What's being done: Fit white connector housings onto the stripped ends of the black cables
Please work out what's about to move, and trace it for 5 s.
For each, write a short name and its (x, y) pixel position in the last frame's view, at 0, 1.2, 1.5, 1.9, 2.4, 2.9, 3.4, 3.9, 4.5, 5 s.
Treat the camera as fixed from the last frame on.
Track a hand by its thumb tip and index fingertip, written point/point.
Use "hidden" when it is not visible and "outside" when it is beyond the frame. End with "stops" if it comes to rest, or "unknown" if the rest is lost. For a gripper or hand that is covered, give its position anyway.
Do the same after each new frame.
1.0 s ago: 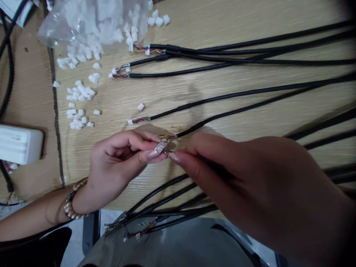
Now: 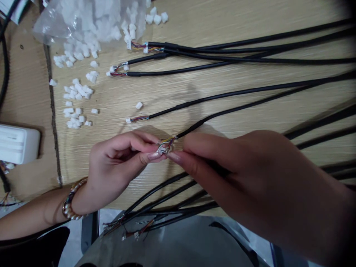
black tweezers: (214, 165) (212, 178) (213, 178) (213, 178) (213, 167) (214, 167) (214, 169) (213, 170) (214, 176) (210, 180)
right hand: (181, 146)/(194, 172) (185, 155)/(173, 163) unknown

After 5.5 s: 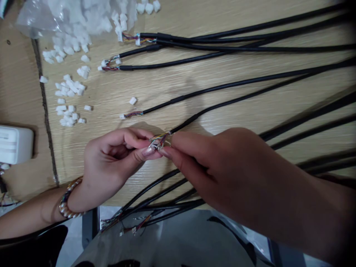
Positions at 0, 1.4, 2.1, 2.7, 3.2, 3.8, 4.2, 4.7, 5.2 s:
black tweezers: (203, 168) (204, 131) (207, 119) (207, 116) (215, 111) (203, 129) (201, 131) (200, 133) (193, 133)
white connector housing: (152, 145) (146, 138) (136, 126) (36, 73) hidden hidden hidden hidden hidden
left hand: (160, 150)/(157, 151) (155, 143)/(149, 139) (139, 127)/(139, 123) (37, 73)/(34, 67) (72, 90)/(69, 64) (153, 150)/(151, 149) (145, 147)/(149, 147) (145, 148)/(146, 149) (143, 150)/(145, 154)
right hand: (173, 146)/(173, 166) (151, 137)/(154, 138) (157, 123)/(166, 128) (158, 121)/(174, 130) (154, 118)/(175, 125) (153, 145)/(160, 138) (152, 144)/(160, 140) (155, 149)/(159, 146) (147, 151)/(154, 146)

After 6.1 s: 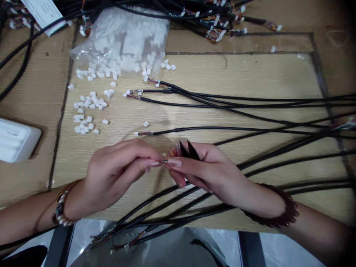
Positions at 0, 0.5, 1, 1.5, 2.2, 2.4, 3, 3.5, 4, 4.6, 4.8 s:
black cable with stripped wire ends: (263, 132) (261, 136) (260, 139) (260, 141) (262, 141) (262, 140) (269, 139) (270, 139) (262, 136) (258, 133) (258, 133)
black tweezers: (195, 161) (195, 170) (193, 172) (194, 172) (194, 171) (196, 171) (195, 168) (196, 168) (200, 162) (196, 175) (197, 178)
left hand: (156, 161)/(162, 164) (158, 162)/(162, 165) (157, 164)/(163, 168) (162, 161)/(164, 162) (164, 162)/(162, 161) (162, 159)/(162, 162) (164, 159)/(163, 164) (162, 159)/(164, 166) (160, 158)/(162, 163) (161, 157)/(162, 163) (162, 160)/(161, 165)
right hand: (164, 162)/(180, 177) (164, 162)/(184, 183) (164, 165)/(185, 185) (165, 160)/(182, 184) (165, 160)/(182, 184) (166, 158)/(180, 181) (167, 161)/(179, 181) (166, 157)/(177, 179) (166, 156)/(172, 165) (168, 170)/(177, 184) (164, 177)/(178, 190)

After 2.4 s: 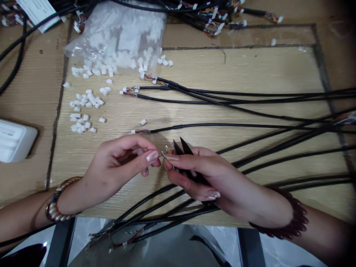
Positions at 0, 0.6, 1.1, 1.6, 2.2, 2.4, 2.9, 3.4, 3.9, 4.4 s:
black cable with stripped wire ends: (260, 135) (267, 133) (268, 134) (260, 131) (256, 128) (256, 128) (255, 129) (252, 128) (257, 129) (267, 133)
black tweezers: (192, 168) (192, 165) (192, 165) (197, 159) (193, 172) (194, 175) (193, 176) (190, 180) (191, 167) (191, 164)
left hand: (159, 156)/(159, 159) (161, 156)/(160, 161) (159, 157)/(161, 163) (157, 156)/(158, 161) (158, 154)/(159, 161) (158, 158)/(158, 163) (160, 161)/(161, 165) (160, 160)/(156, 174) (161, 157)/(156, 168) (160, 164)/(157, 166)
right hand: (162, 155)/(177, 178) (163, 158)/(176, 178) (162, 154)/(174, 176) (163, 153)/(169, 162) (165, 168)/(174, 182) (161, 175)/(175, 187) (163, 172)/(176, 190) (161, 176)/(180, 191) (164, 166)/(162, 163) (157, 170)/(165, 171)

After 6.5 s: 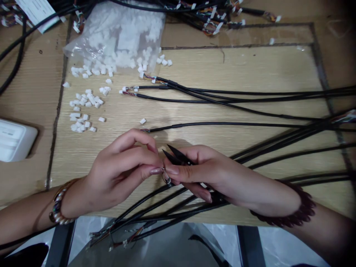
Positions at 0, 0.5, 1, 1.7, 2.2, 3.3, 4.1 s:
black cable with stripped wire ends: (261, 145) (260, 143) (259, 142) (259, 142) (260, 142) (260, 142) (259, 135)
black tweezers: (194, 172) (197, 182) (192, 184) (191, 185) (191, 185) (187, 180) (200, 169)
left hand: (155, 165)/(161, 168) (154, 161)/(156, 167) (151, 160)/(158, 165) (150, 161)/(158, 166) (148, 160)/(156, 165) (149, 162)/(156, 167) (151, 154)/(156, 158)
right hand: (160, 180)/(175, 179) (163, 159)/(175, 180) (162, 165)/(168, 187) (160, 170)/(169, 190) (161, 169)/(170, 191) (160, 168)/(170, 189) (174, 147)/(183, 169)

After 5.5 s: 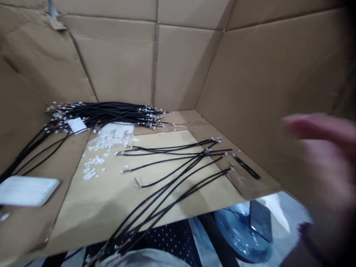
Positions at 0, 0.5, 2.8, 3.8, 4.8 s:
black cable with stripped wire ends: (186, 162) (186, 162) (186, 162) (178, 154) (178, 150)

